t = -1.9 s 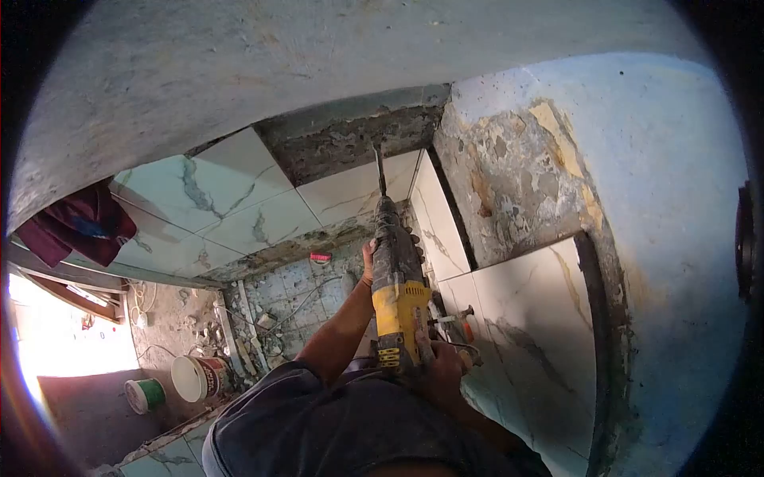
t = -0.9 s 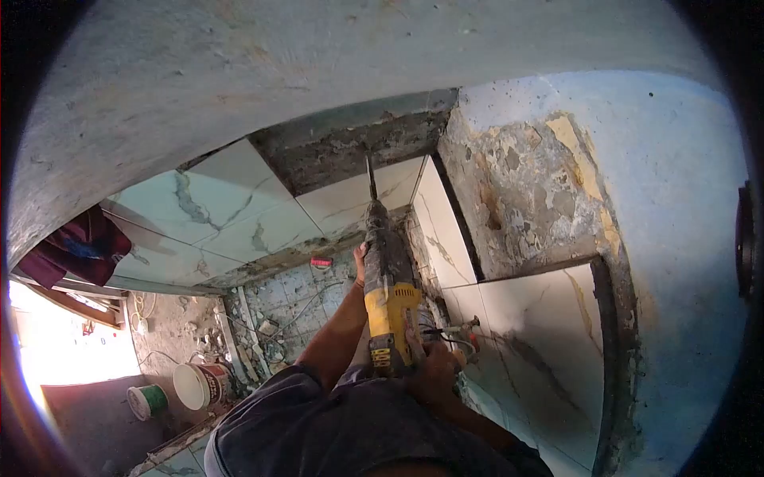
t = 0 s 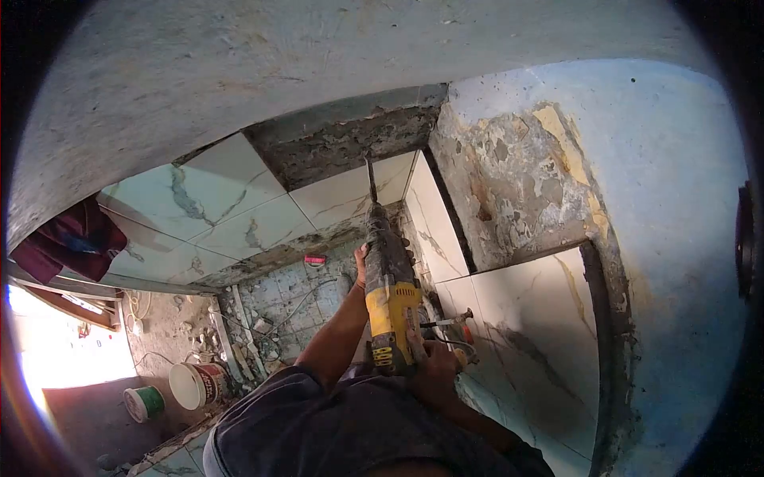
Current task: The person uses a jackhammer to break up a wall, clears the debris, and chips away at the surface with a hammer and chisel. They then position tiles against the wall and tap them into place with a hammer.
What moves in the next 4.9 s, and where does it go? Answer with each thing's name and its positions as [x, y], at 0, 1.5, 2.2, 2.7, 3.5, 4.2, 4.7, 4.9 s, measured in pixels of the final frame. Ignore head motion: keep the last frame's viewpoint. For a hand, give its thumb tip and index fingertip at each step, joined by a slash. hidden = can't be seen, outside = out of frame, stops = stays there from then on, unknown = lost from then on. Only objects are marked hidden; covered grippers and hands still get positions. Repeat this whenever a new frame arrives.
yellow and black jackhammer: [390, 280] [382, 294] [382, 293] [377, 275] [375, 298] [361, 278] [377, 305] [376, 299]
left hand: [358, 243]/[394, 233] [353, 250]/[376, 242] [358, 244]/[378, 242] [356, 227]/[375, 225] [349, 251]/[371, 249] [338, 230]/[358, 229] [355, 255]/[373, 254] [355, 251]/[372, 247]
right hand: [399, 370]/[412, 334] [403, 389]/[414, 352] [402, 380]/[409, 347] [403, 365]/[410, 329] [398, 388]/[409, 354] [379, 374]/[391, 333] [407, 384]/[409, 354] [408, 382]/[413, 355]

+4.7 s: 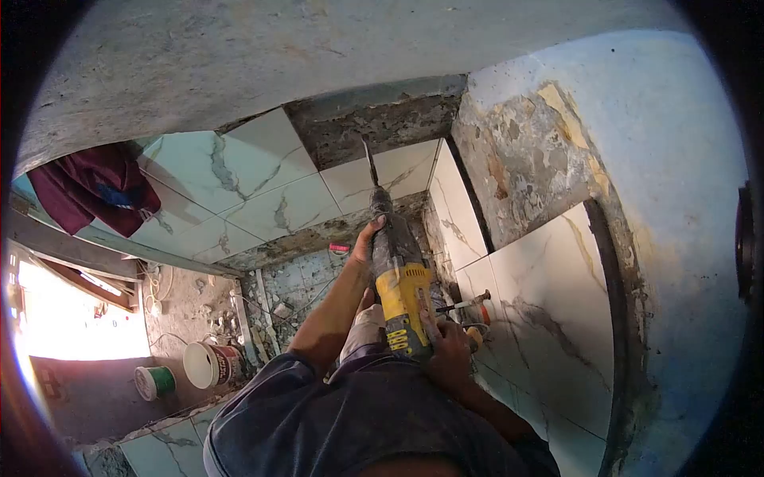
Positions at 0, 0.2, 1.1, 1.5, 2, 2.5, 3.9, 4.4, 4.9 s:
yellow and black jackhammer: [399, 265] [398, 259] [387, 240] [399, 285] [374, 274] [365, 270] [361, 283] [355, 273] [361, 273]
left hand: [380, 216]/[397, 219] [380, 212]/[396, 212] [369, 196]/[384, 197] [379, 240]/[390, 240] [359, 228]/[366, 224] [357, 220]/[359, 219] [354, 233]/[359, 239] [347, 227]/[351, 231] [352, 228]/[357, 233]
right hand: [423, 350]/[427, 316] [424, 348]/[430, 318] [408, 332]/[415, 290] [413, 371]/[431, 334] [365, 360]/[379, 341] [349, 349]/[354, 340] [339, 360]/[344, 345] [337, 350]/[343, 337] [346, 349]/[355, 333]

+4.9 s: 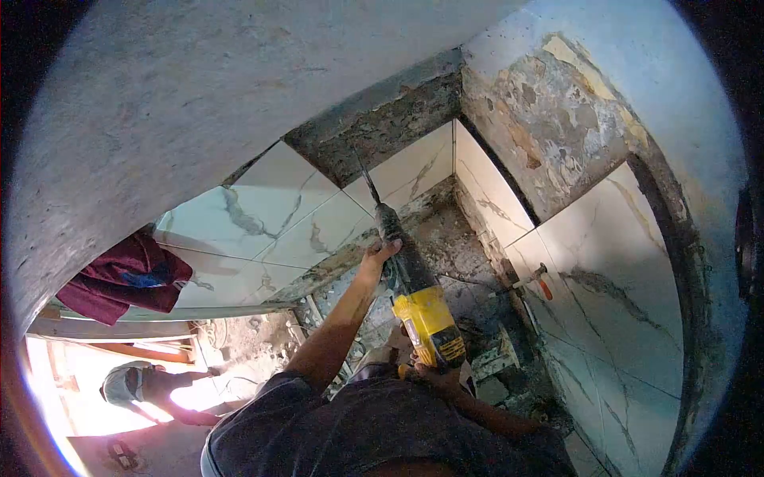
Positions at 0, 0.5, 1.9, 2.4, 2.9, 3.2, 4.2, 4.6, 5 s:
yellow and black jackhammer: [414, 286] [412, 272] [412, 275] [410, 263] [418, 260] [426, 281] [416, 273] [411, 264] [407, 258]
left hand: [393, 242]/[399, 245] [390, 228]/[397, 230] [389, 232]/[400, 232] [385, 220]/[397, 221] [392, 227]/[405, 227] [403, 244]/[414, 245] [389, 232]/[404, 233] [375, 225]/[398, 223] [382, 216]/[400, 217]
right hand: [417, 365]/[423, 347] [415, 356]/[420, 342] [435, 350]/[421, 350] [450, 330]/[422, 333] [456, 324]/[424, 329] [445, 358]/[441, 342] [422, 356]/[432, 337] [417, 348]/[437, 324] [415, 339]/[435, 317]

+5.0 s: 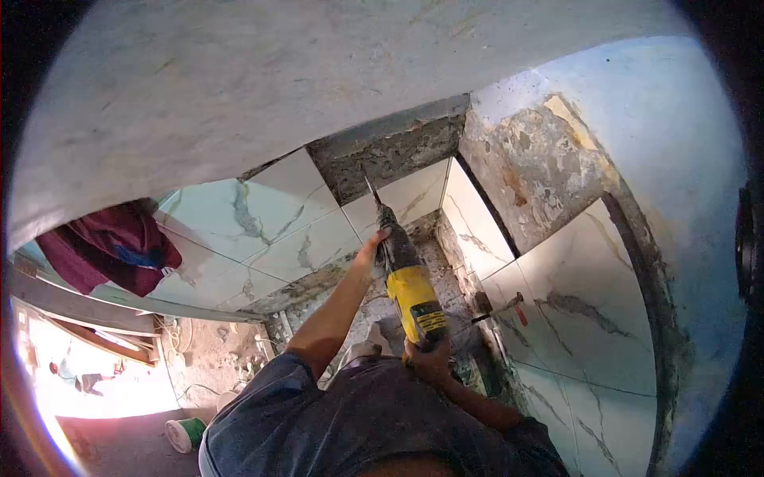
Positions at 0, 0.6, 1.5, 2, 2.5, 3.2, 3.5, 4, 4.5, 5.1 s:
yellow and black jackhammer: [405, 268] [430, 260] [423, 289] [415, 274] [421, 268] [444, 291] [446, 315] [479, 288] [475, 256] [478, 243]
left hand: [386, 228]/[400, 232] [408, 223]/[414, 226] [404, 251]/[413, 253] [394, 234]/[403, 238] [406, 229]/[415, 233] [427, 235]/[441, 246] [425, 264]/[441, 266] [474, 248]/[476, 252] [466, 215]/[468, 218] [466, 208]/[466, 212]
right hand: [406, 343]/[426, 324] [442, 331]/[453, 317] [420, 368]/[431, 356] [430, 356]/[436, 349] [419, 348]/[437, 333] [449, 374]/[478, 339] [448, 394]/[475, 353] [474, 356]/[487, 348] [472, 323]/[491, 309] [484, 310]/[488, 304]

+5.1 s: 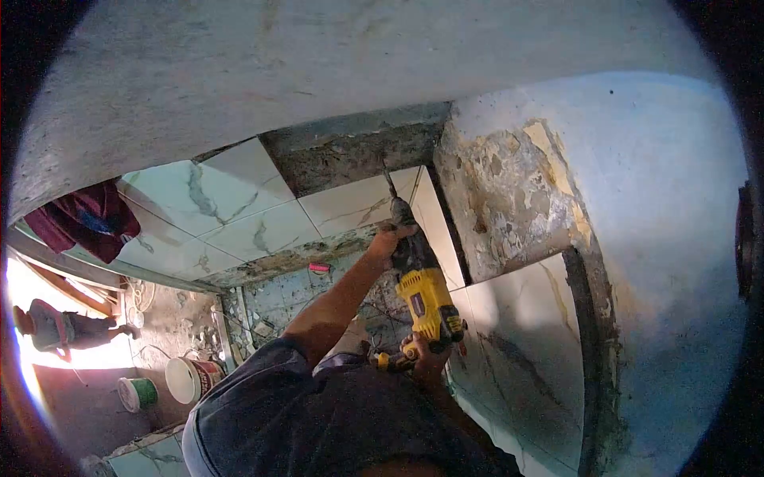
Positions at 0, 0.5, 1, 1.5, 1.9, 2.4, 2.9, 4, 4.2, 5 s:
yellow and black jackhammer: [419, 270] [427, 291] [419, 283] [420, 282] [421, 277] [421, 269] [426, 282] [413, 262] [415, 258] [408, 295]
left hand: [413, 231]/[414, 234] [422, 248]/[421, 241] [415, 242]/[415, 237] [415, 238]/[414, 235] [416, 239]/[419, 239] [413, 232]/[415, 232] [421, 239]/[422, 239] [406, 220]/[412, 225] [408, 216]/[413, 222] [397, 237]/[411, 250]
right hand: [412, 340]/[419, 335] [423, 357]/[435, 345] [413, 350]/[427, 344] [418, 347]/[432, 340] [416, 348]/[430, 340] [421, 340]/[430, 335] [421, 349]/[432, 343] [408, 333]/[423, 325] [409, 325]/[420, 320] [408, 378]/[437, 350]

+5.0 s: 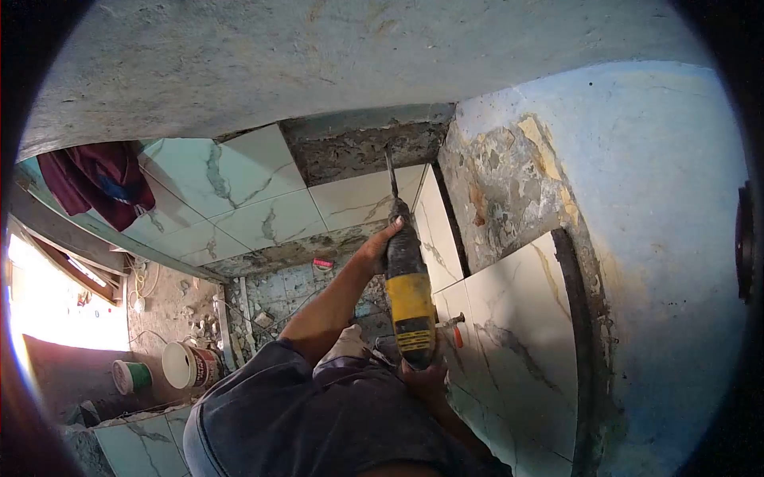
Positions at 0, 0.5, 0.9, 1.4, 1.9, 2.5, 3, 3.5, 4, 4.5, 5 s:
yellow and black jackhammer: [407, 274] [380, 245] [381, 239] [381, 275] [372, 257] [372, 238] [381, 247] [382, 258] [402, 281] [388, 273] [390, 273]
left hand: [400, 219]/[412, 234] [365, 198]/[387, 204] [370, 193]/[387, 203] [366, 226]/[386, 232] [357, 206]/[375, 210] [358, 189]/[382, 197] [367, 201]/[384, 208] [370, 211]/[384, 218] [395, 232]/[408, 242] [372, 227]/[388, 233] [374, 230]/[386, 231]
right hand: [404, 357]/[433, 330] [384, 336]/[405, 303] [380, 331]/[407, 298] [390, 363]/[408, 334] [378, 348]/[393, 311] [378, 330]/[399, 285] [390, 337]/[408, 305] [390, 347]/[405, 311] [402, 359]/[432, 333] [394, 348]/[408, 314] [409, 341]/[407, 314]

